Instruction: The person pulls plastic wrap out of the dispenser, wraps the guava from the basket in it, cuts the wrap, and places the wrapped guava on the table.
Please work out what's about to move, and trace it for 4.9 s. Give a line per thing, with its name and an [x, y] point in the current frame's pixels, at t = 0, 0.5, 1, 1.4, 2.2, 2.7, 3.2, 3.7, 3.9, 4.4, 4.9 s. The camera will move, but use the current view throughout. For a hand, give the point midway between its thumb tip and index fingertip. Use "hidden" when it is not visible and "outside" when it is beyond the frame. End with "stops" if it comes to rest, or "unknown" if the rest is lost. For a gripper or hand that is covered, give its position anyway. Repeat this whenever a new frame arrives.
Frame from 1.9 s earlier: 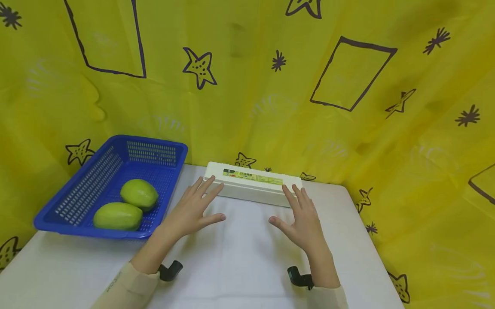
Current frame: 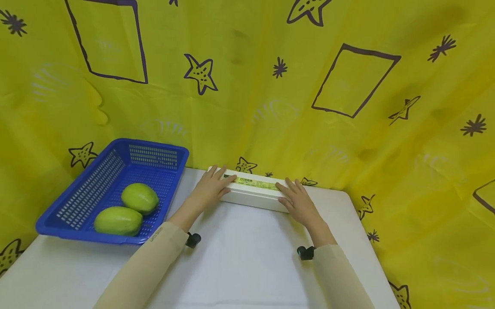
left hand: [236, 183] [237, 178] [237, 171] [239, 164] [236, 164] [238, 172] [238, 175] unknown
right hand: [281, 192] [284, 188] [286, 182] [289, 179] [291, 175] [288, 176] [285, 179] [284, 181] [284, 180] [285, 182] [285, 190]

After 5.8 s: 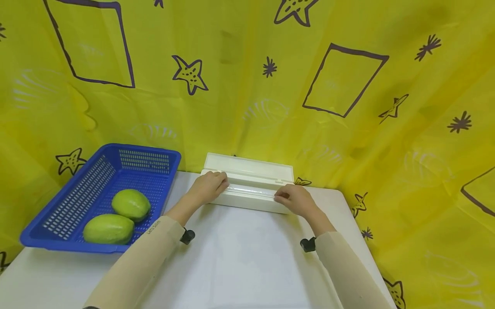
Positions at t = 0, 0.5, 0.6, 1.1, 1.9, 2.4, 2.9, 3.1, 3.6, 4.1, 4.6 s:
clear plastic wrap: [250, 191] [250, 190] [250, 190] [252, 188] [250, 182] [250, 180] [251, 178] [251, 178] [252, 176] [252, 174] [252, 171]
left hand: [230, 185] [228, 185] [228, 184] [228, 186] [223, 175] [222, 172] [222, 167] [222, 166] [222, 162] [221, 157] [219, 151]
right hand: [278, 198] [281, 194] [280, 194] [283, 192] [286, 184] [289, 180] [291, 177] [292, 176] [294, 173] [296, 169] [298, 166]

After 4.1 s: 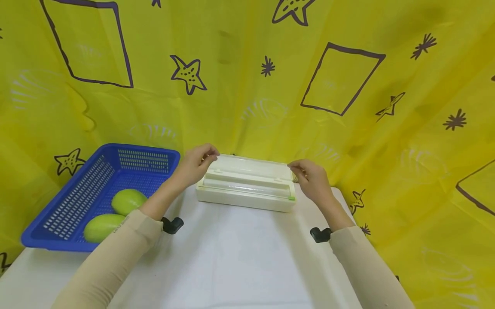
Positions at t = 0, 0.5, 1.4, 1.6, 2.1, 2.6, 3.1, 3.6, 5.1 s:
clear plastic wrap: [251, 173] [251, 170] [251, 165] [252, 164] [252, 161] [252, 159] [254, 156] [255, 155] [241, 225]
left hand: [220, 157] [219, 150] [218, 140] [218, 138] [217, 134] [215, 129] [215, 125] [213, 121] [187, 207]
right hand: [295, 168] [296, 164] [301, 155] [303, 153] [306, 150] [309, 145] [312, 141] [315, 138] [280, 280]

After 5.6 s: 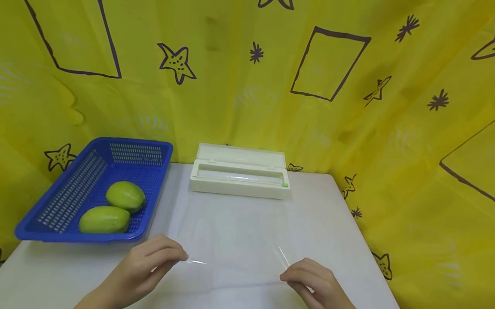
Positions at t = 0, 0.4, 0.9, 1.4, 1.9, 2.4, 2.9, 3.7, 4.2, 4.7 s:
left hand: [185, 262] [193, 261] [190, 269] [186, 275] [180, 283] [175, 287] [177, 286] [181, 285] [177, 277] [143, 239]
right hand: [288, 282] [279, 275] [273, 288] [273, 289] [272, 291] [277, 296] [275, 296] [281, 282] [278, 284] [272, 264]

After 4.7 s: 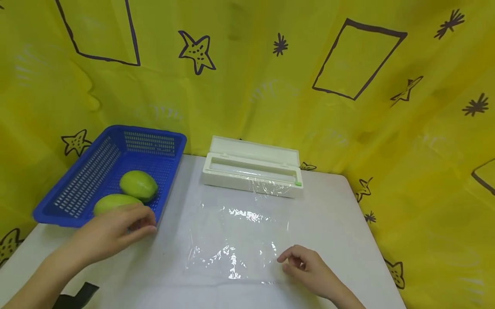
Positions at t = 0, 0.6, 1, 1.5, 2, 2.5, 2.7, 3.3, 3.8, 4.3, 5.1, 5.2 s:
green guava: [138, 185] [138, 185] [138, 185] [138, 184] [138, 186] [134, 177] [133, 165] [164, 165] [191, 169] [217, 179] [240, 204] [242, 207]
left hand: [157, 232] [138, 189] [132, 174] [136, 174] [140, 176] [132, 167] [127, 157] [155, 151] [185, 158] [209, 172] [231, 199] [233, 201]
right hand: [284, 266] [215, 216] [164, 191] [141, 193] [143, 196] [138, 185] [143, 171] [183, 163] [211, 170] [236, 180] [255, 204] [257, 206]

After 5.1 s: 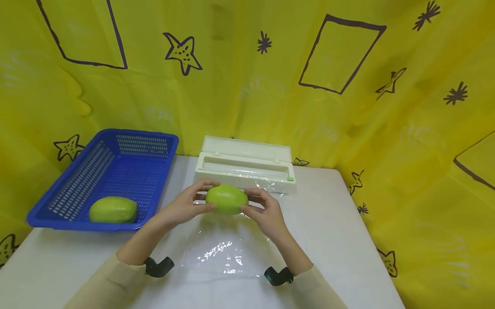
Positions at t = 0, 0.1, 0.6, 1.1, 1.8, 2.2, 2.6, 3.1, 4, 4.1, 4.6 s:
clear plastic wrap: [234, 230] [234, 230] [234, 230] [234, 230] [234, 230] [234, 230] [234, 230] [236, 231] [240, 219] [240, 218] [231, 217]
green guava: [227, 199] [228, 202] [235, 212] [239, 217] [241, 221] [241, 207] [241, 207] [241, 207] [241, 207] [241, 207] [238, 204]
left hand: [221, 196] [224, 198] [231, 209] [234, 214] [235, 218] [221, 217] [207, 244] [196, 274] [204, 239] [209, 239] [230, 259]
right hand: [245, 201] [247, 203] [254, 213] [257, 218] [258, 222] [268, 223] [280, 242] [280, 281] [281, 237] [273, 225] [244, 204]

